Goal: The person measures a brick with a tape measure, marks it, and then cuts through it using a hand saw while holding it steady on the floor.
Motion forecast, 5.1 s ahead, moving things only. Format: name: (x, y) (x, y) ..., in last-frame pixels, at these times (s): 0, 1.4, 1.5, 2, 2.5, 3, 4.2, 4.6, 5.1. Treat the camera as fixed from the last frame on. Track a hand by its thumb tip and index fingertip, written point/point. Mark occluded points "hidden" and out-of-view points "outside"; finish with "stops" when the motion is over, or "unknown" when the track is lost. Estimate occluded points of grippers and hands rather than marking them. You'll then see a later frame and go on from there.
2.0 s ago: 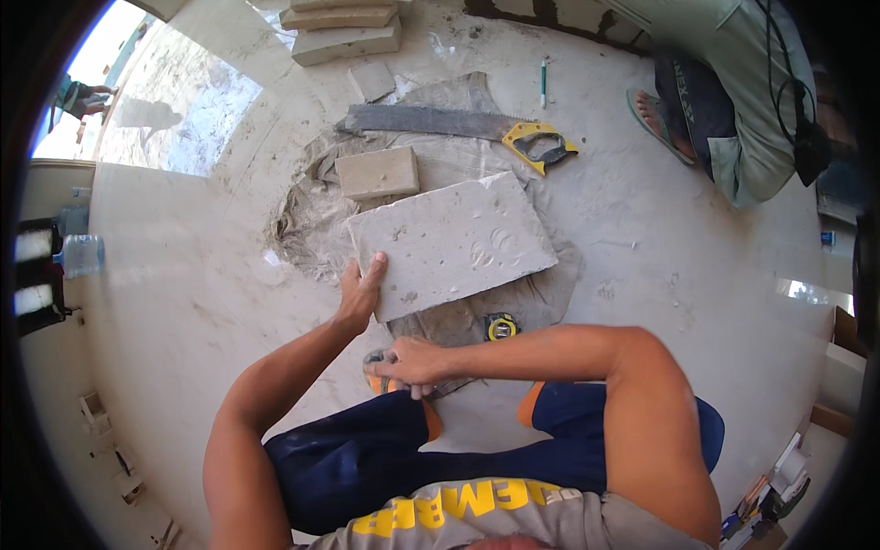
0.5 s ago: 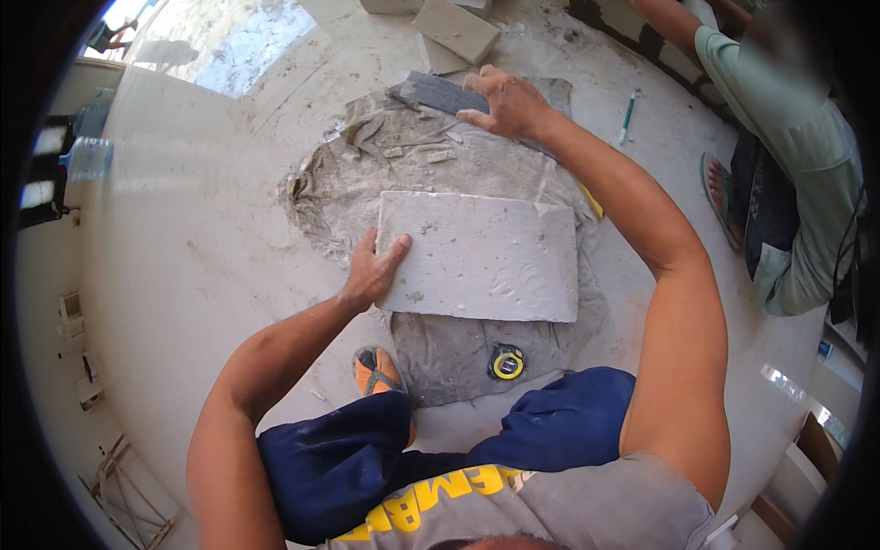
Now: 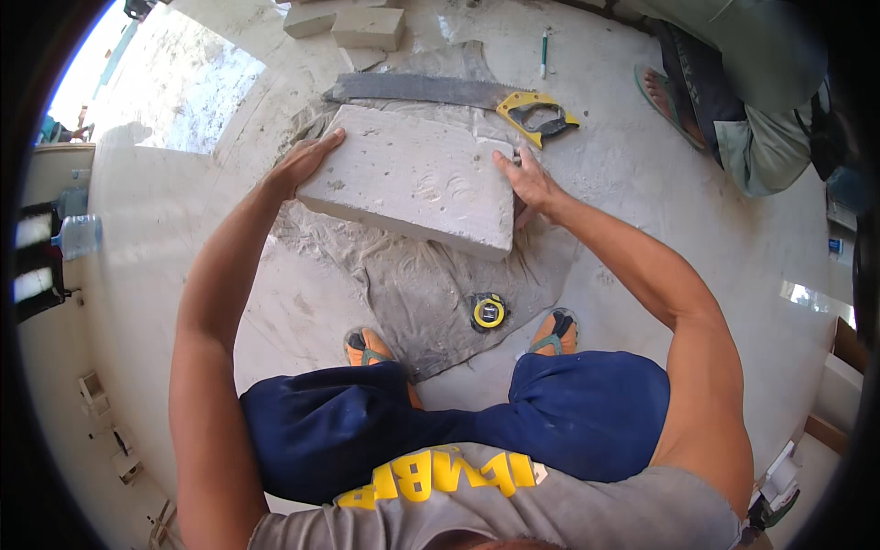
large light-grey concrete block: (410, 179) (388, 205) stops
yellow and black tape measure: (488, 312) (414, 200) (394, 194) (326, 237) (304, 270) (287, 205) (288, 193) (292, 188) (293, 188)
left hand: (345, 131)/(345, 156) (330, 192)/(333, 204) (332, 183)/(344, 188) (319, 201)/(335, 214) (302, 252)/(323, 249) (305, 190)/(306, 205) (310, 175)/(313, 185) (312, 171)/(316, 180) (311, 170)/(316, 178)
right hand: (493, 159)/(521, 152) (416, 234)/(396, 171) (394, 225)/(379, 157) (312, 248)/(328, 200) (297, 241)/(312, 241) (360, 126)/(365, 128) (372, 126)/(371, 110) (381, 120)/(373, 105) (382, 110)/(373, 105)

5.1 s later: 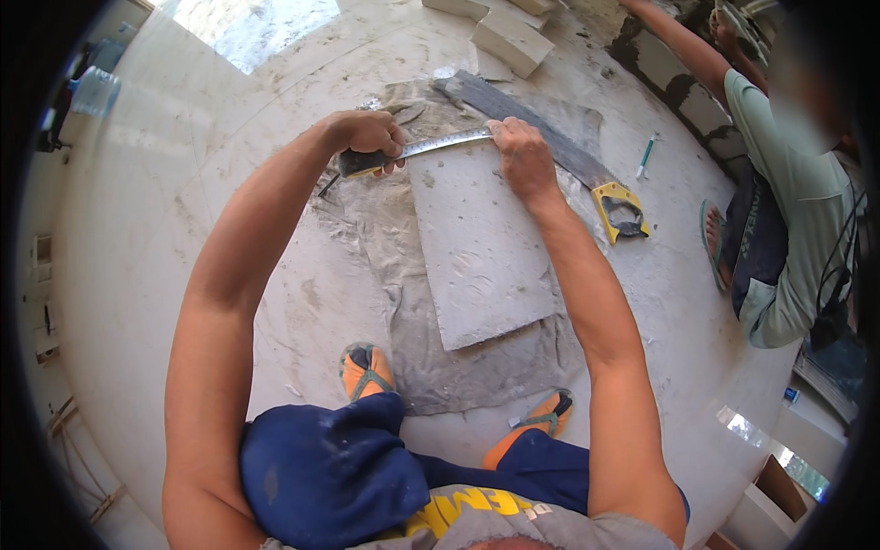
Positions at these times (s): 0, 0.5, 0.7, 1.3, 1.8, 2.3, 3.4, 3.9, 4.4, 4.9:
large light-grey concrete block: (480, 241) (480, 241) (480, 241) (480, 241) (480, 241) (480, 241) (467, 235) (475, 233) (465, 238) (408, 118)
yellow and black tape measure: (362, 162) (364, 179) (369, 199) (377, 267) (389, 326) (396, 369) (340, 263) stops
left hand: (396, 155)/(396, 166) (401, 170)/(402, 178) (404, 189)/(405, 197) (412, 250)/(407, 261) (418, 303)/(412, 315) (424, 349)/(416, 360) (391, 154)/(385, 176) (409, 144)/(406, 162) (380, 148)/(399, 147) (312, 103)/(272, 42)
right hand: (502, 135)/(493, 124) (506, 153)/(498, 148) (509, 168)/(500, 159) (523, 236)/(511, 224) (531, 292)/(517, 272) (531, 343)/(519, 324) (520, 167)/(516, 180) (522, 166)/(518, 183) (482, 177)/(511, 180) (458, 140)/(468, 68)

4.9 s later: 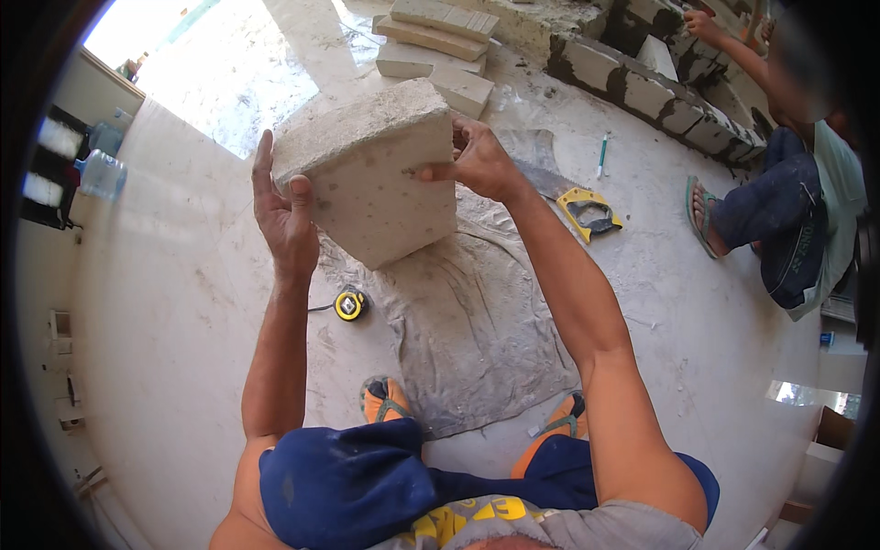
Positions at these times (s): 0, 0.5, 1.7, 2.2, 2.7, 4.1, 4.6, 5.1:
large light-grey concrete block: (373, 172) (407, 164) (379, 165) (372, 173) (375, 173) (434, 169) (433, 167) (367, 184)
hand saw with yellow handle: (545, 181) (545, 181) (531, 158) (479, 215) (501, 233) (559, 124) (567, 119) (483, 186)
left hand: (304, 171)/(270, 132) (406, 155)/(363, 87) (383, 108)/(340, 126) (391, 109)/(344, 130) (390, 114)/(343, 133) (447, 167)/(407, 119) (432, 171)/(391, 128) (368, 177)/(323, 135)
right hand: (418, 181)/(419, 123) (523, 209)/(531, 176) (571, 329)/(582, 290) (552, 383)/(564, 314) (575, 396)/(581, 332) (582, 268)/(579, 261) (573, 260)/(563, 233) (541, 338)/(539, 277)

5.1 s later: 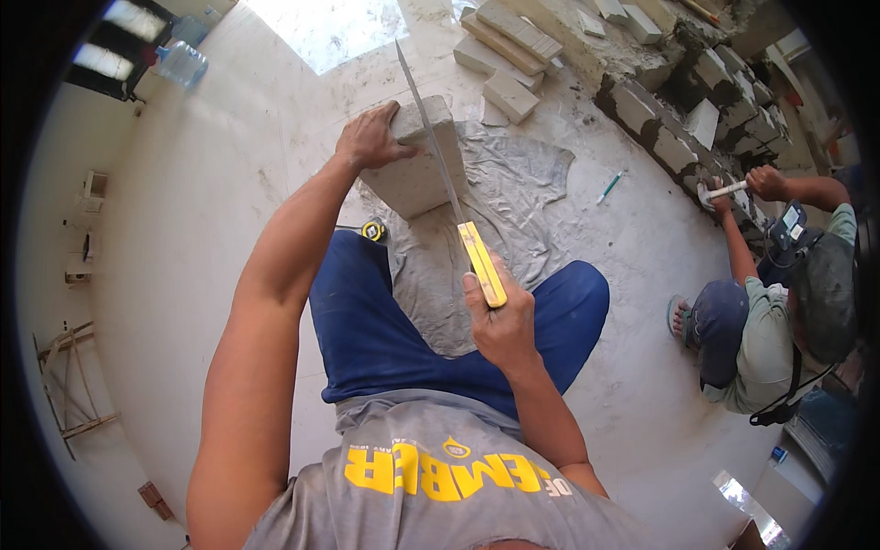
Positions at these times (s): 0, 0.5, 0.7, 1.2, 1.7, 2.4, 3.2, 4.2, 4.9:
large light-grey concrete block: (411, 157) (420, 156) (419, 158) (423, 165) (423, 167) (417, 165) (425, 168) (418, 172) (413, 175)
hand saw with yellow handle: (448, 186) (450, 202) (431, 148) (436, 156) (441, 173) (453, 235) (443, 197) (436, 227) (432, 234)
left hand: (415, 151)/(395, 112) (426, 148)/(405, 107) (430, 152)/(408, 112) (434, 163)/(413, 127) (433, 166)/(412, 131) (425, 165)/(406, 129) (429, 163)/(411, 129) (421, 167)/(404, 132) (417, 173)/(400, 136)
right hand: (466, 276)/(483, 245) (465, 299)/(487, 268) (456, 245)/(474, 221) (454, 242)/(469, 225) (460, 253)/(473, 241) (471, 323)/(484, 296) (457, 275)/(471, 261) (451, 300)/(463, 275) (449, 308)/(462, 287)

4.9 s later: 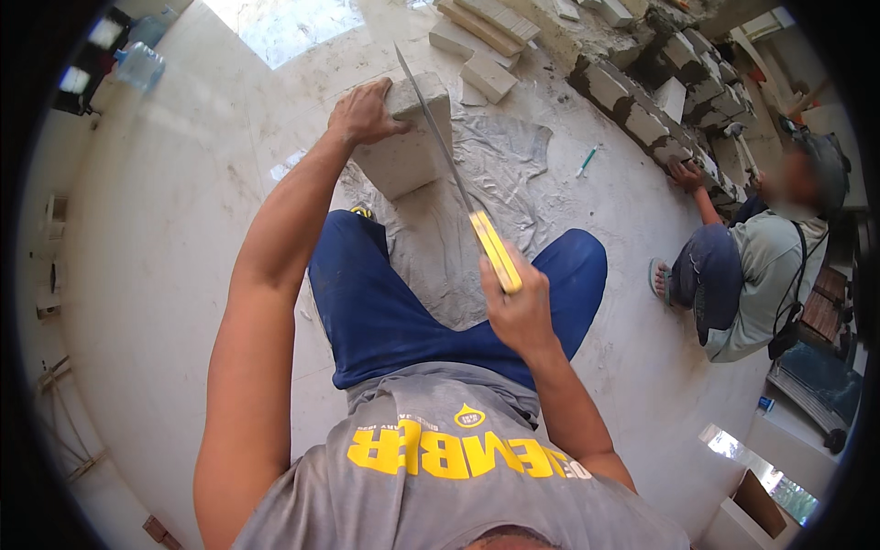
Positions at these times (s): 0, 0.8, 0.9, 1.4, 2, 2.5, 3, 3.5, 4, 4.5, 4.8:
large light-grey concrete block: (400, 136) (403, 132) (405, 129) (413, 132) (425, 131) (433, 132) (421, 131) (429, 132) (427, 130) stops
hand saw with yellow handle: (455, 176) (470, 195) (473, 193) (482, 192) (464, 103) (469, 97) (456, 99) (471, 103) (471, 106) (464, 118) (468, 136)
left hand: (407, 132)/(387, 95) (410, 117)/(389, 79) (411, 115)/(390, 77) (415, 116)/(395, 79) (430, 125)/(413, 85) (439, 126)/(420, 91) (433, 121)/(414, 87) (438, 114)/(421, 77) (430, 113)/(413, 79) (434, 115)/(417, 79) (433, 121)/(416, 86)
right hand: (482, 262)/(490, 239) (497, 278)/(504, 251) (500, 272)/(506, 248) (505, 274)/(513, 248) (477, 179)/(483, 169) (476, 162)/(486, 173) (474, 156)/(484, 170) (485, 154)/(488, 160) (476, 166)/(482, 165) (483, 183)/(488, 189) (491, 194)/(497, 195)

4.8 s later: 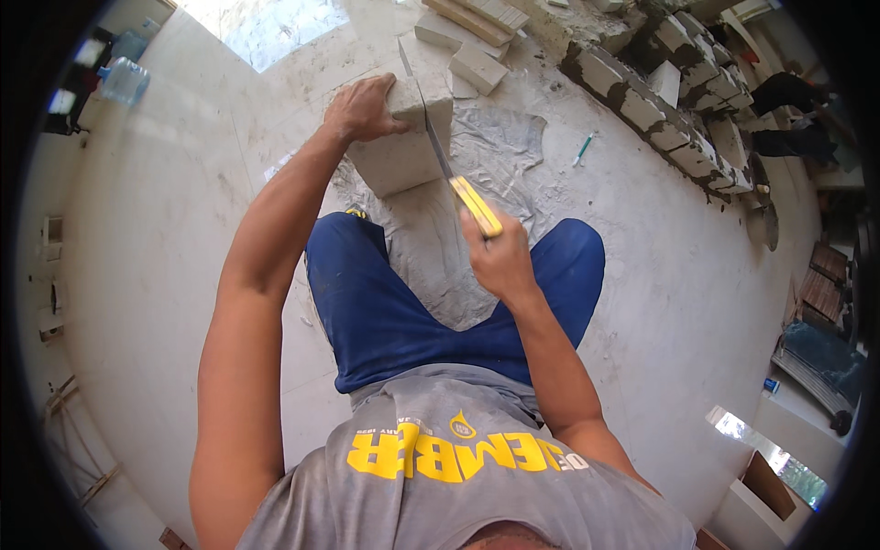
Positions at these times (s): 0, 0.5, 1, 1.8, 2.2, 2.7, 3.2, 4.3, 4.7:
large light-grey concrete block: (399, 135) (411, 136) (414, 135) (406, 128) (383, 128) (365, 126) (393, 155) (448, 152) (440, 132)
hand saw with yellow handle: (439, 151) (448, 142) (452, 129) (461, 181) (456, 157) (539, 210) (533, 200) (527, 210) (527, 210)
left hand: (408, 127)/(389, 91) (420, 130)/(402, 90) (421, 127)/(402, 89) (409, 115)/(387, 83) (380, 101)/(348, 74) (354, 99)/(315, 94) (381, 158)/(340, 144) (388, 173)/(386, 176) (404, 111)/(399, 104)
right hand: (464, 211)/(472, 207) (470, 193)/(478, 200) (467, 187)/(474, 195) (480, 260)/(489, 239) (495, 232)/(506, 208) (588, 316)/(588, 284) (476, 254)/(505, 227) (444, 160)/(434, 101) (450, 151)/(461, 110)

